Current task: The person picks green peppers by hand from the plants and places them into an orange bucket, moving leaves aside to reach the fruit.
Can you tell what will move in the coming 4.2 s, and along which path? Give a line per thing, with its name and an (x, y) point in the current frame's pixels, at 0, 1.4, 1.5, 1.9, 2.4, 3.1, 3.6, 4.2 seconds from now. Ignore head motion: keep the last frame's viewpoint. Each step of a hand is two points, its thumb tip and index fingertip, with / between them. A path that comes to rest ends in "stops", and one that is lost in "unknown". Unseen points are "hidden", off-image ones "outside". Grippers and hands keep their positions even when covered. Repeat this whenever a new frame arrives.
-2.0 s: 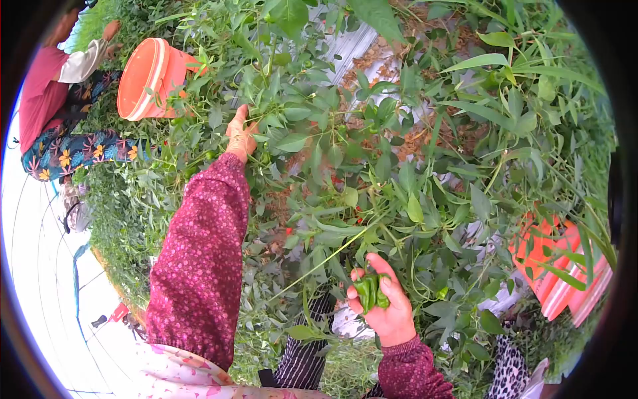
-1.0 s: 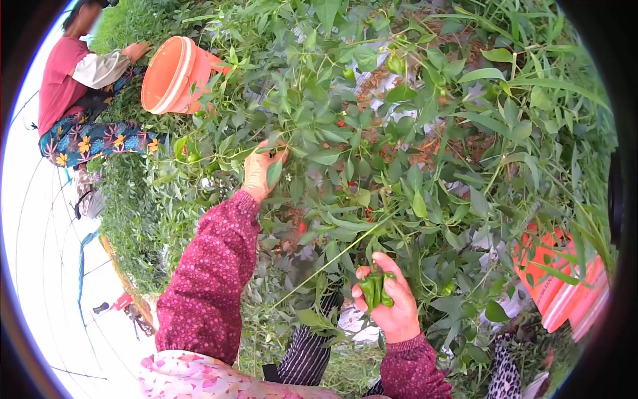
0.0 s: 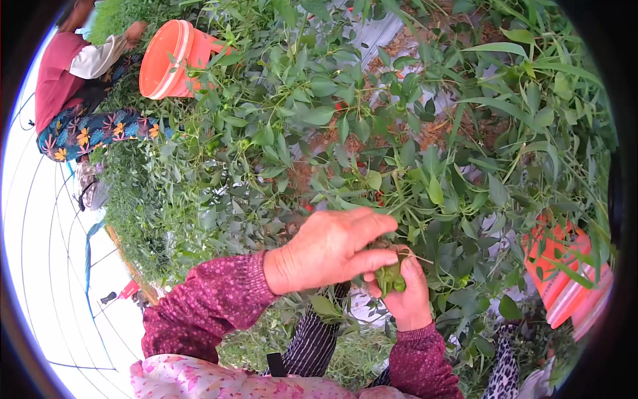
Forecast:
bunch of green peppers: (390, 275) (383, 278) (382, 278) (389, 288) (398, 290) (421, 316) (431, 297) (456, 310)
leafy pepper plant: (289, 70) (286, 83) (287, 85) (290, 90) (320, 85) stops
left hand: (379, 245)/(385, 216) (278, 147)/(280, 139) (279, 145)/(280, 137) (268, 154)/(270, 147) (275, 170)/(278, 168) (433, 309)/(442, 290) (467, 251)/(471, 222) (411, 110)/(388, 88)
right hand: (403, 265)/(390, 254) (401, 272)/(381, 259) (400, 272)/(380, 259) (410, 281)/(390, 275) (420, 290)/(401, 273) (418, 305)/(413, 286) (440, 300)/(435, 274) (465, 313)/(456, 290)

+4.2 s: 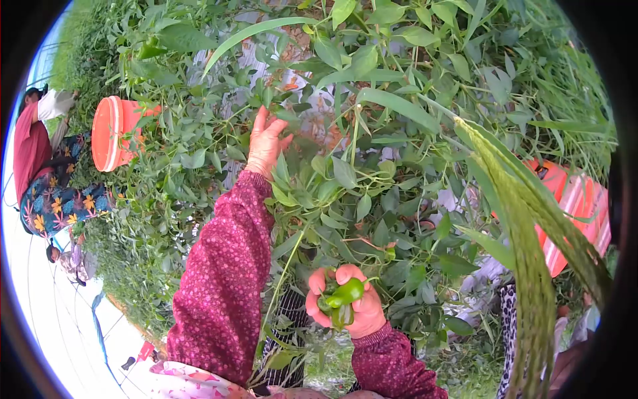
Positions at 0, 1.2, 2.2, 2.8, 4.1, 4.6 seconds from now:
bunch of green peppers: (341, 301) (340, 291) (324, 285) (325, 282) (324, 281) (315, 274)
leafy pepper plant: (179, 105) (157, 130) (173, 109) (174, 101) (159, 89) (108, 134)
left hand: (283, 119)/(265, 107) (194, 226)/(205, 215) (258, 145)/(259, 142) (241, 197)/(242, 181) (217, 170)/(221, 167) (207, 159)/(209, 151)
right hand: (357, 304)/(335, 280) (357, 286)/(335, 260) (344, 284)/(321, 263) (342, 279)/(320, 256) (338, 278)/(318, 256) (328, 270)/(310, 251)

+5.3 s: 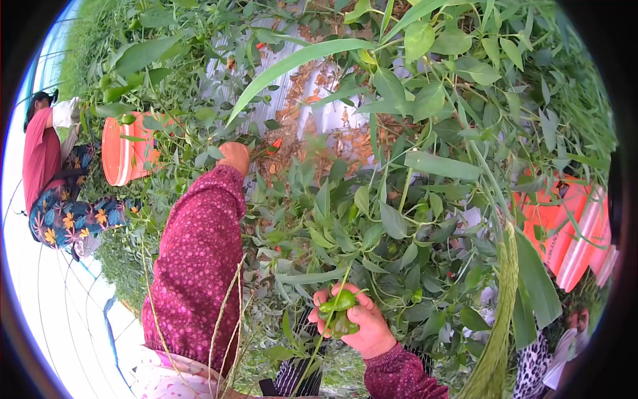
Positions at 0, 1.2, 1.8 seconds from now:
bunch of green peppers: (339, 312) (332, 293) (339, 307)
leafy pepper plant: (155, 105) (187, 61) (154, 121)
left hand: (236, 161)/(234, 152) (235, 135)/(233, 129) (235, 167)/(235, 170)
right hand: (352, 310)/(333, 288) (343, 289)/(331, 265) (342, 306)/(334, 286)

